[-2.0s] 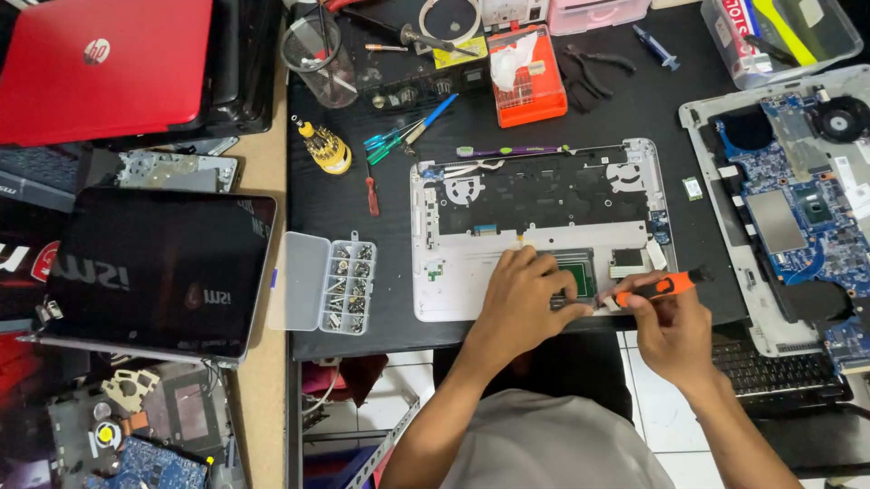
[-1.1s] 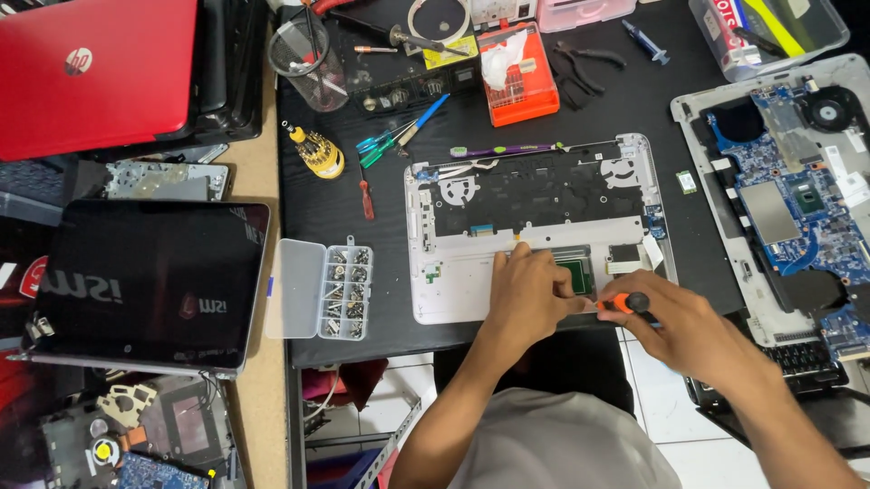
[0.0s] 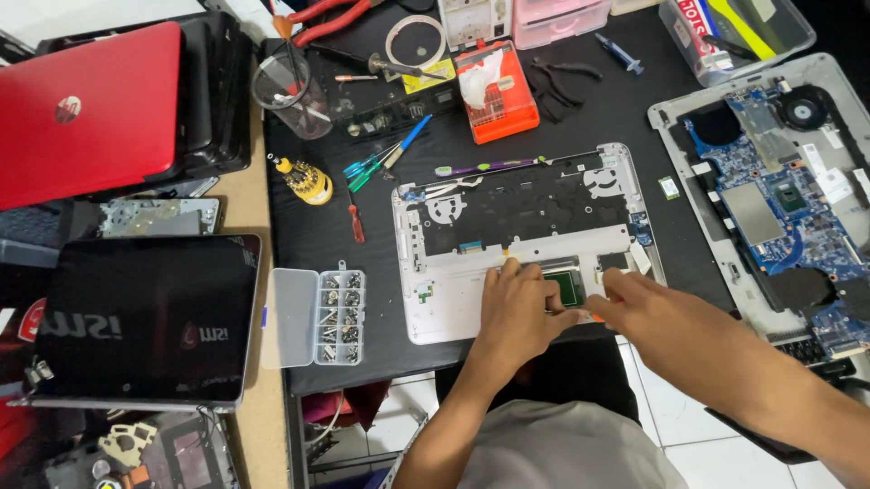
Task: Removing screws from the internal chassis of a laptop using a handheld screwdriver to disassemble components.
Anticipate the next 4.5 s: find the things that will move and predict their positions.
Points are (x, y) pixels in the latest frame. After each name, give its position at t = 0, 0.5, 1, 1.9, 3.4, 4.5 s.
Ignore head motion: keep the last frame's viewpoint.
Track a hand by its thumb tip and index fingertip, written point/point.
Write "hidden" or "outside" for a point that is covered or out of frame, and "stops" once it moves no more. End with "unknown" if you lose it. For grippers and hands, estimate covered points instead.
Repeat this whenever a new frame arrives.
orange and black screwdriver: (597, 316) hidden hidden (645, 294) (645, 301) outside
right hand: (664, 319)/(600, 316) (651, 321)/(599, 323) (632, 318)/(609, 323) (648, 328)/(587, 312) (631, 316)/(610, 326) (638, 320)/(610, 328)

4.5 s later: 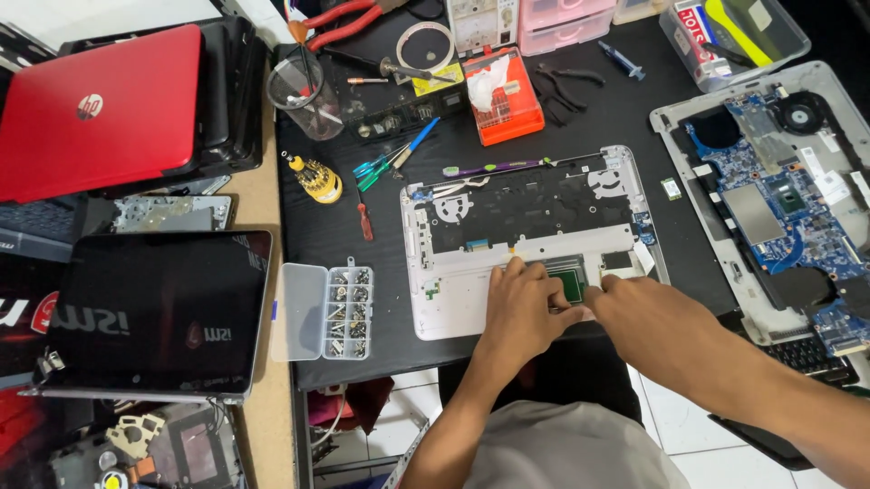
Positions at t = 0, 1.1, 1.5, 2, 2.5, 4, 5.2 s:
orange and black screwdriver: (0, 0) (651, 309) (657, 313) (642, 324) (641, 322) (565, 341) (546, 323)
left hand: (591, 313)/(556, 316) (587, 310)/(573, 306) (579, 300)/(571, 304) (567, 317)/(567, 308) (568, 314)/(565, 309) (493, 333)/(518, 333) (379, 305)/(375, 308)
right hand: (640, 316)/(613, 325) (643, 318)/(656, 318) (655, 327)/(650, 307) (633, 332)/(631, 318) (633, 325)/(629, 315) (572, 332)/(582, 376) (545, 323)/(543, 334)

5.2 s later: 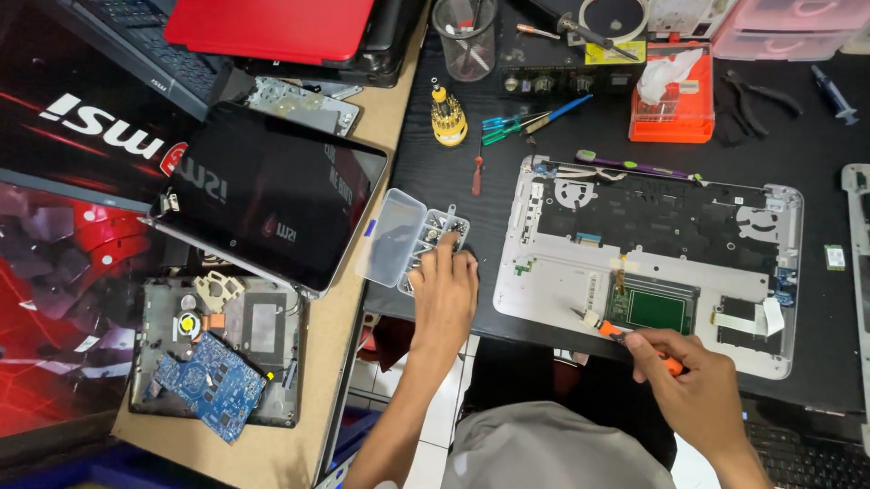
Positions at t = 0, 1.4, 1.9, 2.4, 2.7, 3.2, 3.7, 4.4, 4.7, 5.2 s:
orange and black screwdriver: (633, 342) (706, 372) (710, 374) (710, 375) (713, 375) (732, 369) (818, 377) (769, 355) (761, 354) (730, 348)
left hand: (468, 261)/(462, 263) (619, 326)/(590, 303) (626, 329)/(600, 306) (628, 330)/(601, 307) (626, 333)/(607, 302) (636, 327)/(634, 293) (663, 369)/(684, 352) (660, 350)/(682, 348) (663, 351)/(687, 347) (663, 350)/(692, 345)
right hand: (634, 342)/(624, 352) (696, 377)/(700, 356) (698, 379)/(706, 355) (700, 380)/(708, 357) (697, 378)/(717, 357) (720, 379)/(738, 353) (808, 383)/(809, 379) (755, 360)/(750, 354) (739, 360)/(742, 346) (712, 365)/(716, 341)

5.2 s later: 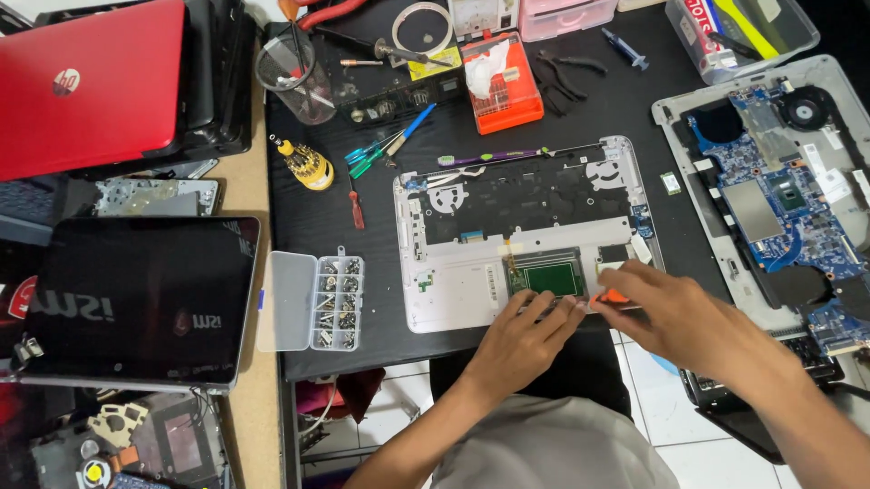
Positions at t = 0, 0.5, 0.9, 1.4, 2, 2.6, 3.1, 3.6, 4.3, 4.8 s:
right hand: (604, 316)/(602, 293) (594, 312)/(578, 286) (660, 312)/(615, 311) (634, 322)/(580, 297) (625, 302)/(621, 324) (612, 304)/(620, 315) (607, 315)/(602, 307) (621, 305)/(602, 308) (620, 298)/(615, 317) (628, 292)/(614, 313)

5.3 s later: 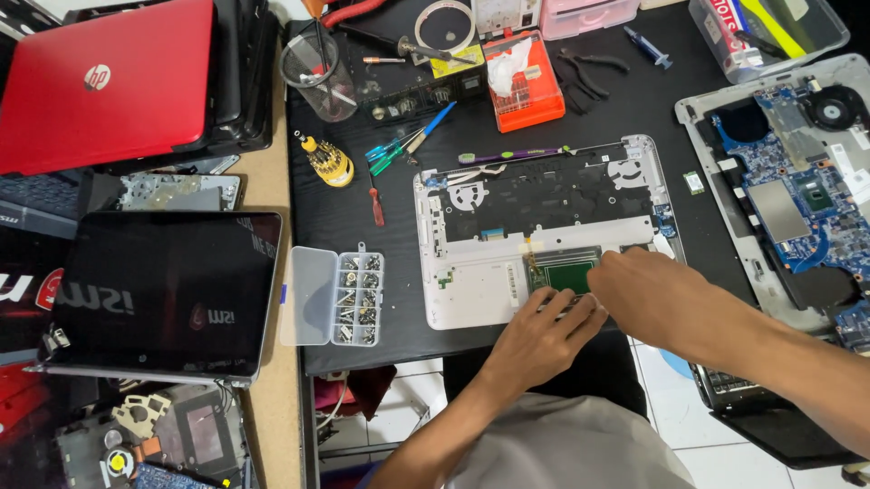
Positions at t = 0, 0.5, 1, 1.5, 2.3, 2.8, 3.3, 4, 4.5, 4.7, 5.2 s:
orange and black screwdriver: hidden hidden hidden hidden hidden (653, 301) (654, 298) (655, 318) (653, 321) (672, 319) (679, 320)
right hand: (653, 290)/(642, 317) (630, 301)/(623, 305) (631, 298)/(628, 309) (633, 302)/(626, 311) (674, 283)/(662, 303) (649, 302)/(665, 307) (643, 306)/(641, 295) (641, 322)/(636, 307) (640, 327)/(637, 312) (657, 320)/(657, 302) (667, 318)/(669, 304)

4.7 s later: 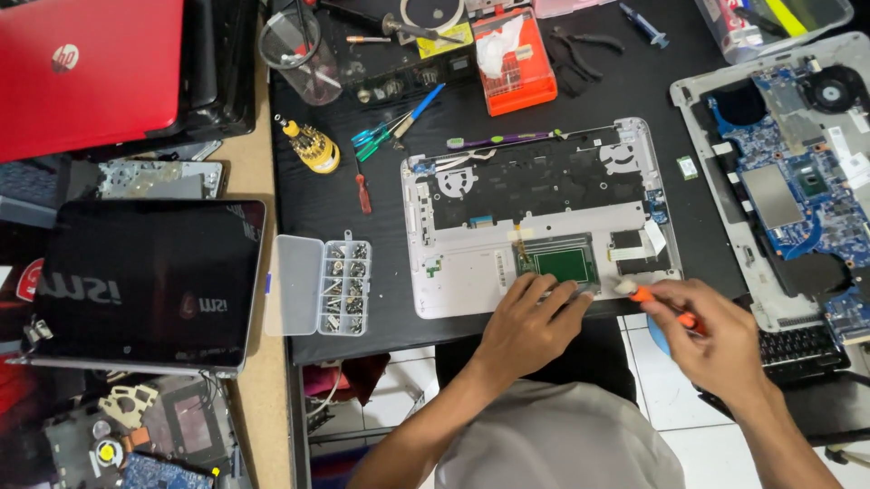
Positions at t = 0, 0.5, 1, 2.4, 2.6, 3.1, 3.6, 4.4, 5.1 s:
orange and black screwdriver: (663, 307) (670, 308) (666, 309) (622, 296) hidden hidden hidden hidden hidden
left hand: (581, 302)/(585, 297) (581, 303)/(585, 298) (583, 309)/(587, 298) (593, 327)/(589, 297) (579, 315)/(588, 297) (579, 331)/(592, 291) (554, 312)/(590, 294) (562, 303)/(590, 295) (554, 303)/(589, 297)
right hand: (648, 309)/(649, 290) (658, 306)/(661, 293) (658, 311)/(658, 294) (668, 307)/(639, 307) (695, 314)/(615, 303) (660, 297)/(607, 294) (658, 297)/(613, 300) (639, 303)/(606, 291) (638, 305)/(618, 299)

